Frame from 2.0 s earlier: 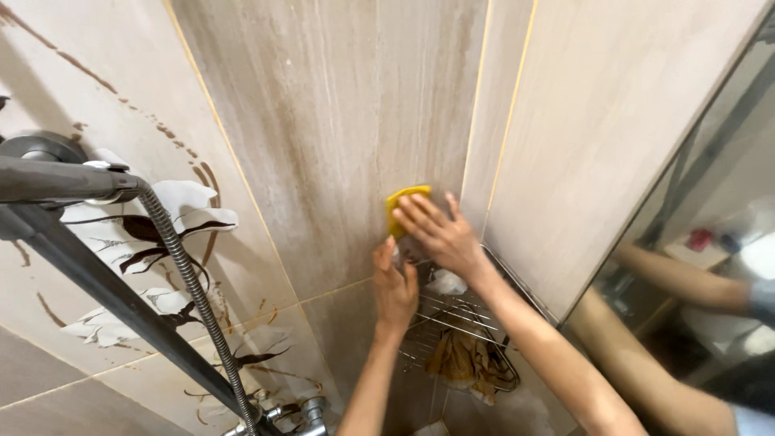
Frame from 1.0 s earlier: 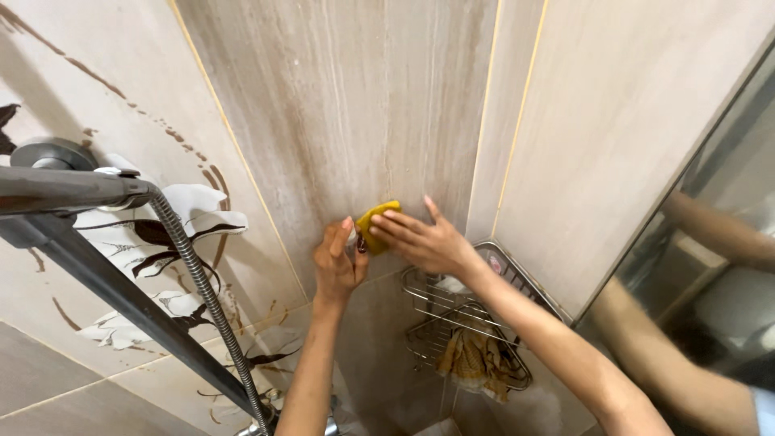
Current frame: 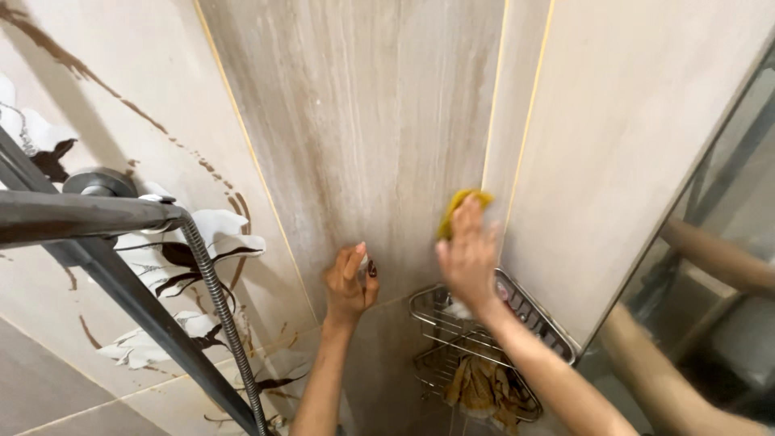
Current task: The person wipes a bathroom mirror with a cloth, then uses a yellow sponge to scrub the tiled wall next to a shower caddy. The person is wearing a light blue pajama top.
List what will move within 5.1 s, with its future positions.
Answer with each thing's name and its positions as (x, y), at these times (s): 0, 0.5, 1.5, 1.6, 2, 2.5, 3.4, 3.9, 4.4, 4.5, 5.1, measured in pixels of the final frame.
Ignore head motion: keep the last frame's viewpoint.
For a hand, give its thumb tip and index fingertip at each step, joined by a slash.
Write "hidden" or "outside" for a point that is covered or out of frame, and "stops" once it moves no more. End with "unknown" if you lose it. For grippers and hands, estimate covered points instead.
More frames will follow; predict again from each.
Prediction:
yellow sponge: (463, 213) (472, 191) (417, 231) (404, 217) (470, 200) (468, 215) (399, 226) (428, 235) (480, 174) (461, 207) (471, 170)
small clear spray bottle: (363, 265) (368, 264) (364, 263) (363, 263) (366, 248) (380, 238) (346, 250) stops
left hand: (370, 263)/(359, 247) (373, 265)/(365, 245) (370, 266)/(360, 245) (368, 265)/(359, 245) (375, 248)/(362, 220) (392, 240)/(372, 213) (358, 251)/(339, 222) (356, 255)/(337, 226) stops
right hand: (442, 237)/(463, 202) (459, 216)/(469, 184) (408, 259)/(407, 229) (404, 243)/(400, 210) (455, 224)/(469, 191) (457, 240)/(468, 207) (401, 257)/(394, 221) (416, 260)/(425, 225) (466, 201)/(477, 165) (447, 234)/(460, 201) (462, 195)/(468, 161)

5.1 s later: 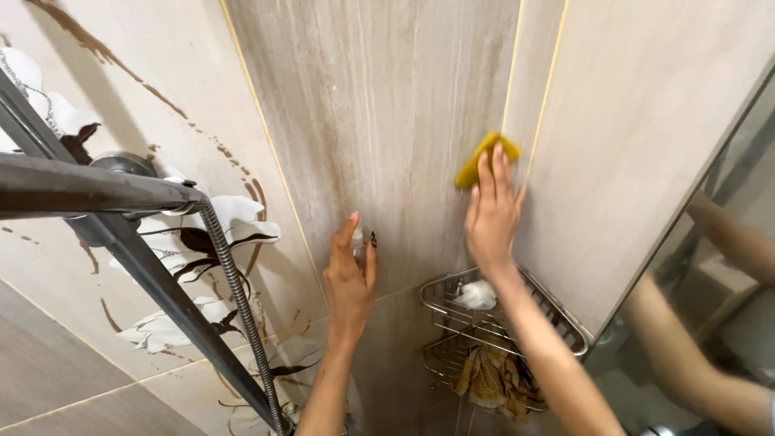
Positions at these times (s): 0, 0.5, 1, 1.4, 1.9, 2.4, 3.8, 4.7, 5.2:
yellow sponge: (487, 160) (394, 167) (426, 224) (450, 140) (422, 236) (465, 244) (489, 231) (473, 254) (501, 224)
small clear spray bottle: (357, 242) (346, 241) (351, 247) (358, 248) (367, 266) (376, 270) (382, 275) (404, 280) (410, 277)
left hand: (369, 244)/(351, 214) (353, 244)/(339, 214) (357, 249)/(344, 220) (363, 254)/(350, 221) (372, 270)/(362, 242) (380, 277)/(370, 246) (386, 280)/(378, 251) (409, 286)/(403, 254) (413, 286)/(408, 252)
right hand: (476, 186)/(484, 151) (405, 191)/(385, 161) (418, 247)/(416, 217) (450, 172)/(442, 137) (421, 264)/(420, 231) (460, 263)/(461, 237) (478, 248)/(493, 224) (452, 268)/(478, 246) (484, 238)/(500, 217)

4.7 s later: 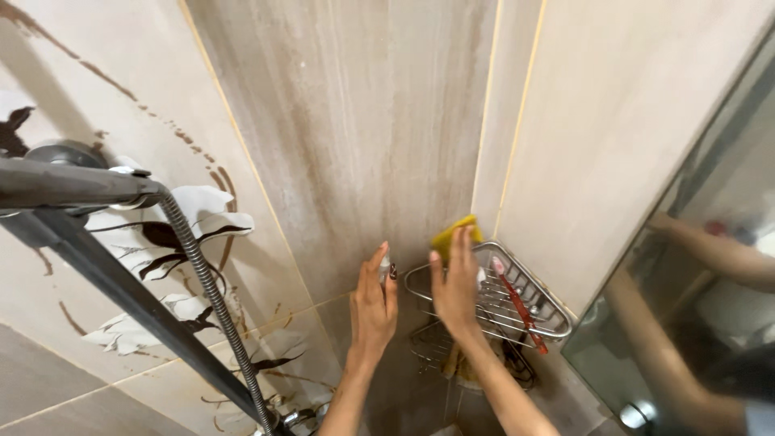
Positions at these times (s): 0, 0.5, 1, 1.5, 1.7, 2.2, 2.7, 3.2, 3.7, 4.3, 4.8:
yellow sponge: (457, 237) (484, 204) (481, 151) (448, 177) (489, 140) (495, 140) (452, 196) (420, 203) (409, 195) (394, 171) (451, 150)
small clear spray bottle: (384, 269) (390, 265) (392, 259) (391, 256) (389, 254) (363, 256) (370, 258) (358, 251) (352, 252) (337, 253) (328, 257)
left hand: (390, 274)/(382, 242) (395, 274)/(387, 239) (395, 266)/(388, 232) (394, 264)/(388, 229) (392, 262)/(385, 226) (371, 261)/(360, 231) (376, 262)/(365, 230) (364, 256)/(352, 223) (361, 256)/(348, 224) (343, 259)/(331, 229) (334, 266)/(320, 234)
right hand: (435, 252)/(461, 228) (466, 220)/(483, 197) (475, 177)/(483, 142) (442, 208)/(448, 170) (479, 169)/(490, 129) (482, 167)/(499, 132) (478, 228)/(453, 185) (442, 237)/(413, 198) (398, 243)/(402, 195) (380, 215)/(386, 169) (431, 182)/(448, 140)

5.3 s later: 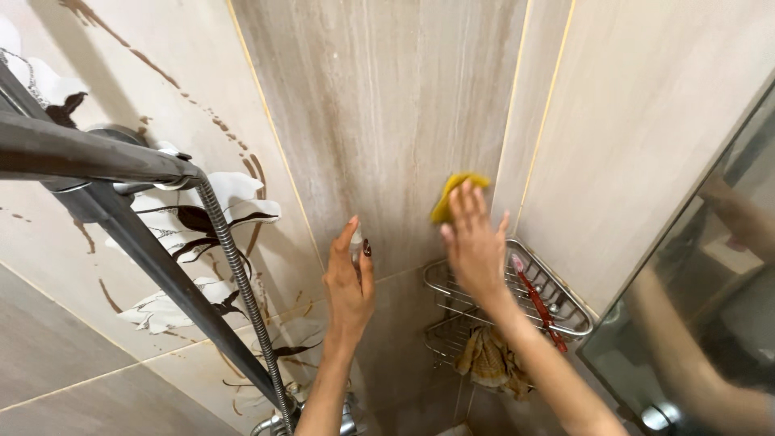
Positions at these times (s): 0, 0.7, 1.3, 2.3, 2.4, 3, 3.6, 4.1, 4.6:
yellow sponge: (458, 196) (424, 213) (387, 203) (443, 210) (464, 191) (493, 171) (455, 168) (429, 207) (395, 256)
small clear spray bottle: (357, 243) (343, 245) (340, 242) (369, 244) (375, 240) (411, 252) (355, 243) (332, 254) (322, 261)
left hand: (362, 250)/(351, 219) (349, 249)/(337, 219) (347, 246)/(334, 216) (378, 246)/(363, 215) (386, 245)/(371, 214) (414, 252)/(410, 224) (363, 248)/(349, 218) (342, 257)/(326, 229) (331, 262)/(316, 235)
right hand: (444, 222)/(458, 184) (417, 240)/(417, 205) (385, 240)/(381, 202) (434, 237)/(438, 201) (453, 216)/(461, 181) (475, 202)/(492, 164) (436, 198)/(452, 156) (418, 239)/(424, 200) (398, 285)/(390, 252)

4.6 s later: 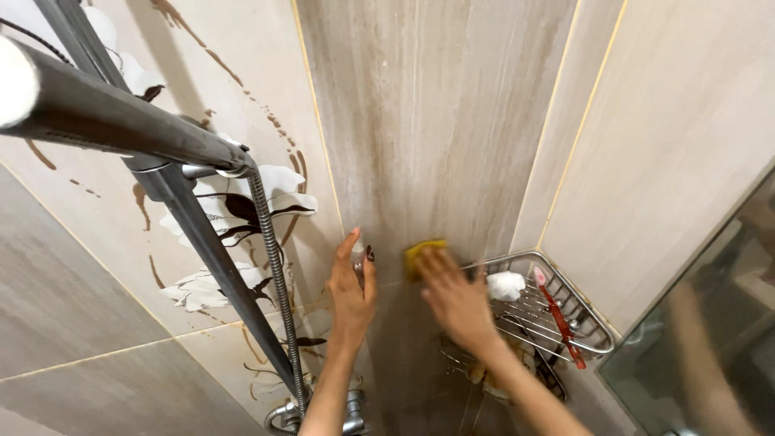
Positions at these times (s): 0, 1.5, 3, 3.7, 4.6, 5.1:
yellow sponge: (425, 258) (430, 235) (448, 196) (455, 207) (503, 201) (504, 197)
small clear spray bottle: (358, 254) (363, 257) (361, 245) (356, 244) (392, 237) (428, 222)
left hand: (366, 257)/(355, 230) (371, 260)/(360, 232) (368, 251)/(358, 221) (364, 247)/(352, 217) (402, 240)/(391, 210) (435, 224)/(427, 199)
right hand: (426, 286)/(420, 253) (437, 258)/(423, 226) (433, 216)/(441, 181) (441, 227)/(446, 194) (483, 218)/(499, 185) (486, 215)/(501, 183)

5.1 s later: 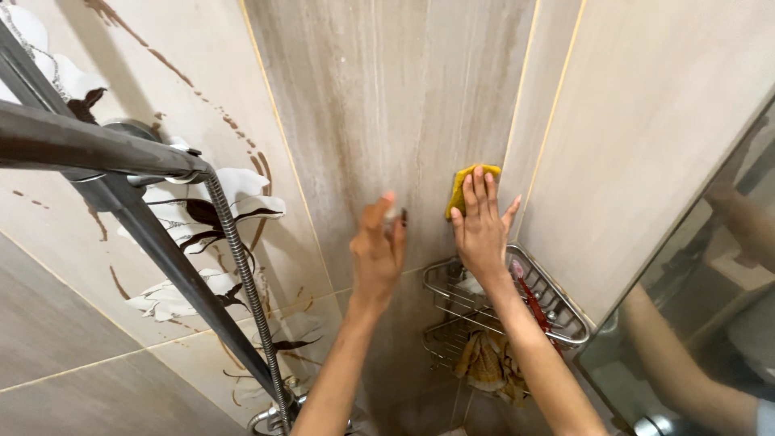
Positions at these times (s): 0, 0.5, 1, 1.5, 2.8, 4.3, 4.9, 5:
yellow sponge: (472, 190) (475, 191) (390, 191) (403, 193) (391, 194) (446, 165) (480, 170) (474, 154)
small clear spray bottle: (391, 219) (390, 214) (343, 236) (333, 240) (334, 240) (376, 231) (405, 229) (406, 227)
left hand: (400, 220)/(387, 196) (399, 215)/(383, 191) (354, 236)/(333, 214) (342, 241)/(322, 217) (342, 242)/(326, 216) (385, 233)/(374, 207) (412, 233)/(404, 205) (414, 230)/(405, 203)
right hand: (456, 210)/(468, 177) (457, 210)/(470, 178) (391, 219)/(383, 189) (393, 218)/(395, 183) (384, 219)/(379, 186) (425, 189)/(446, 148) (457, 188)/(483, 151) (453, 178)/(477, 136)

